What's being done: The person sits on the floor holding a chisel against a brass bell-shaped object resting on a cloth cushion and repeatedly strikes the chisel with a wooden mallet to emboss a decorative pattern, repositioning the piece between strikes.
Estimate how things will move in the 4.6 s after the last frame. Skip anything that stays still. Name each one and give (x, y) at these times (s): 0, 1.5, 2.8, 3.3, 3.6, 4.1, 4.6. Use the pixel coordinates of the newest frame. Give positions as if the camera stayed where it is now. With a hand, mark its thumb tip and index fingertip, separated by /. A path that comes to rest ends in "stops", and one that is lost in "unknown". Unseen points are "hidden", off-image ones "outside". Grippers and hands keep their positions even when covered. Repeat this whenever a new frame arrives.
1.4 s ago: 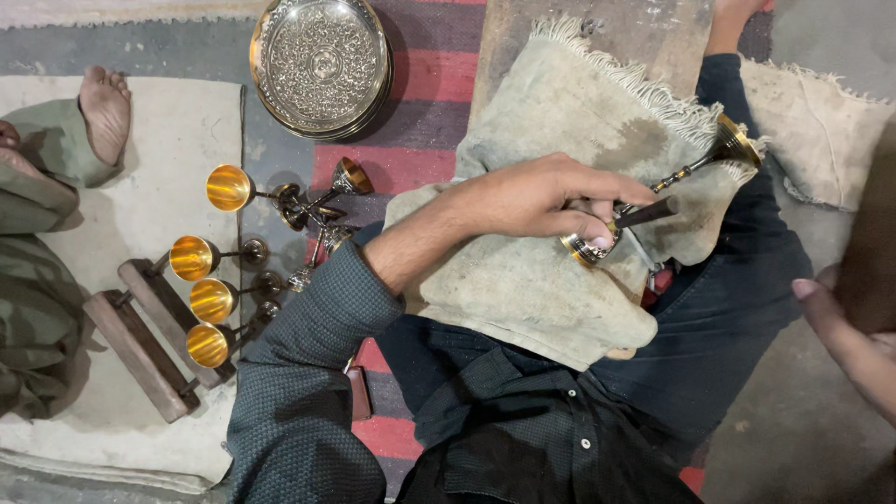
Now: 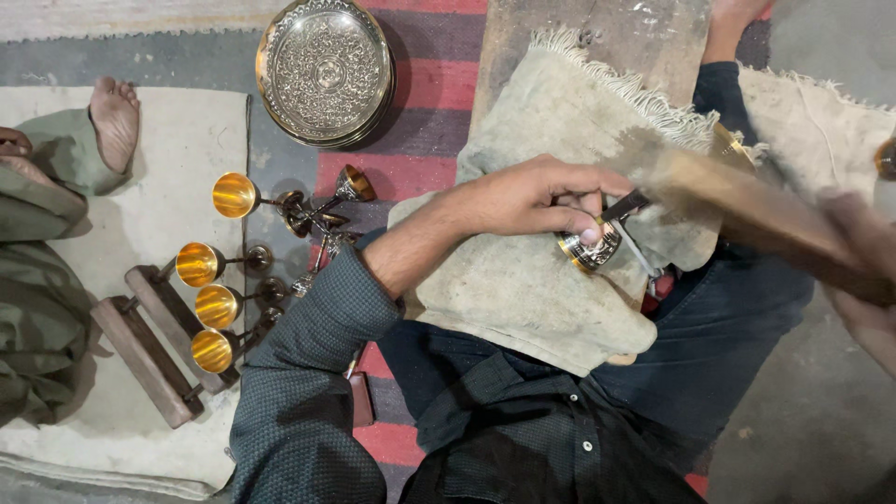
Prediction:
dark-handled chisel: (623, 207) (670, 208) (664, 208) (661, 204) (661, 201) stops
wooden mallet stick: (770, 221) (780, 288) (864, 257) (824, 259) (780, 250) (872, 242) (874, 272)
left hand: (596, 236)/(637, 188) (636, 235)/(681, 199) (623, 238)/(676, 202) (624, 234)/(675, 199) (623, 230)/(676, 196) stops
right hand: (798, 253)/(800, 248) (708, 332)/(740, 300) (723, 296)/(776, 256) (725, 300)/(762, 275) (734, 294)/(773, 278) (741, 284)/(788, 252) (764, 284)/(801, 261)

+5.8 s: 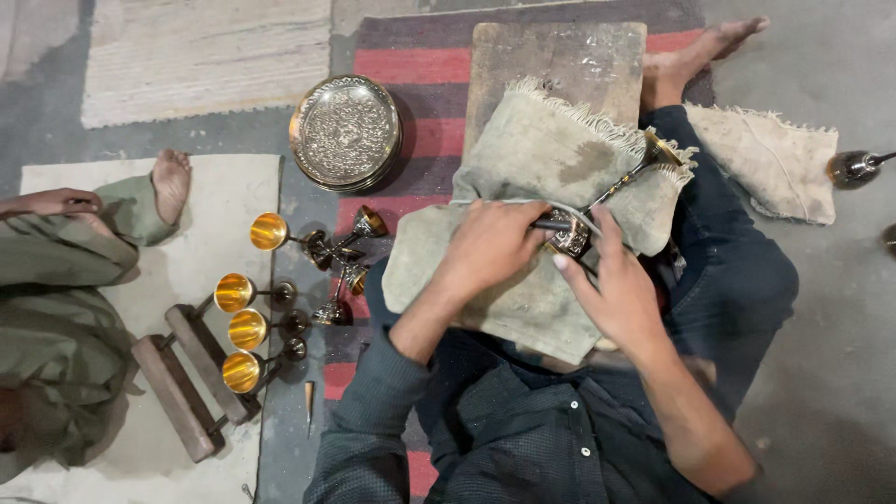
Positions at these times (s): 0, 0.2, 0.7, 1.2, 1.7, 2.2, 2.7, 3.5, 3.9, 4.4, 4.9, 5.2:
engraved brass goblet: (575, 231) (587, 232) (611, 335) (591, 426) (575, 420) (586, 420) stops
dark-handled chisel: (549, 224) (560, 213) (563, 336) (540, 428) (523, 414) (504, 310) (559, 285) (598, 300) (598, 297) (591, 296) (583, 297) (580, 299)
wooden mallet stick: (693, 371) (693, 371) (693, 371) (693, 371) (693, 371) (647, 276) (746, 301) (689, 279) (730, 273) (722, 263) (692, 270) (724, 242)
left hand: (545, 233)/(544, 210) (557, 221)/(564, 201) (576, 352)/(583, 299) (565, 445)/(581, 388) (537, 430)/(554, 387) (511, 323)/(508, 304) (567, 310)/(562, 268) (589, 324)/(609, 280) (587, 323)/(601, 277) (584, 323)/(593, 279) (577, 321)/(583, 279) (574, 322)/(578, 283)
right hand: (567, 265)/(607, 209) (561, 239)/(611, 183) (669, 291)/(647, 279) (661, 426)/(609, 398) (646, 457)/(609, 411) (645, 319)/(640, 285) (808, 372)/(810, 356) (747, 347)/(771, 313) (755, 349)/(775, 297) (754, 338)/(768, 278) (757, 335)/(745, 277) (741, 324)/(745, 263)

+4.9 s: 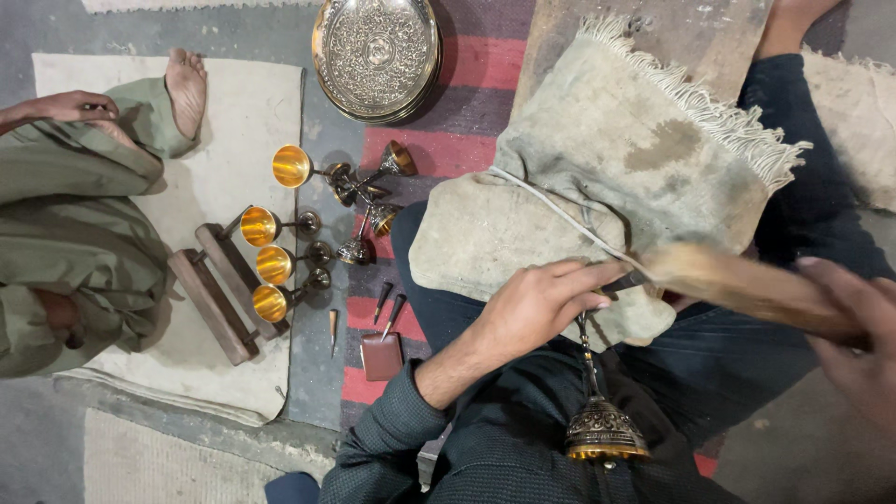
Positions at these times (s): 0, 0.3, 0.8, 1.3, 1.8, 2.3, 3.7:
dark-handled chisel: (620, 283) (617, 284) (596, 284) (585, 286) (574, 292) hidden (552, 394)
wooden mallet stick: (756, 291) (808, 278) (722, 282) (734, 268) (733, 272) (691, 277) (631, 377)
left hand: (608, 307)/(625, 264) (606, 307)/(618, 267) (593, 305)/(595, 270) (586, 302)/(581, 281) (579, 304)/(578, 278) (565, 302)/(567, 282) (556, 409)/(564, 395)
right hand: (797, 329)/(806, 269) (784, 318)/(812, 257) (796, 316)/(782, 263) (792, 299)/(762, 231) (790, 283)/(780, 219) (802, 268)/(762, 221) (645, 443)/(642, 381)

